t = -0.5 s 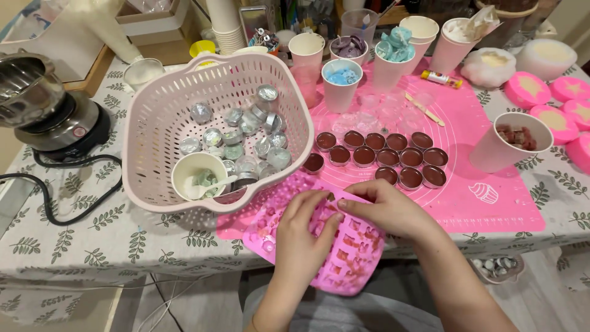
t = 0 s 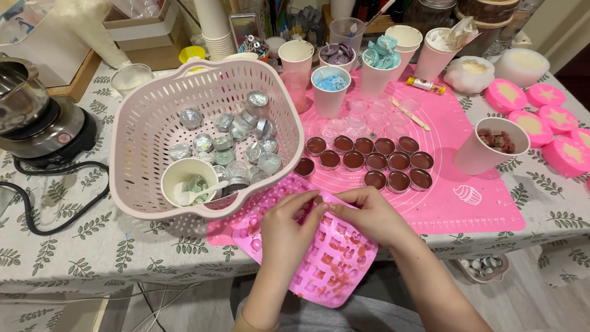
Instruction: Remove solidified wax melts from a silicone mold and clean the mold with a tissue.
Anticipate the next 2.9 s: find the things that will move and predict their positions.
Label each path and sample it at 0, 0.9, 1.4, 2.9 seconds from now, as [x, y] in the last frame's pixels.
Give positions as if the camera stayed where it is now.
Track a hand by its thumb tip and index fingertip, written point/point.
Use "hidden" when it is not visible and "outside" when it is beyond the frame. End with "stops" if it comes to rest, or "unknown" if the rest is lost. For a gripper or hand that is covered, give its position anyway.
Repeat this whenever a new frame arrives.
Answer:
pink silicone mold: [324, 251] [319, 231] [322, 237] [322, 237]
small brown wax melt: [318, 199] [301, 189] [315, 184] hidden
left hand: [324, 205]/[315, 191] [300, 195]/[301, 185] [309, 187]/[317, 183] [276, 212]/[281, 199]
right hand: [330, 208]/[322, 208] [322, 191]/[330, 178] [318, 204]/[319, 174] [392, 269]/[384, 266]

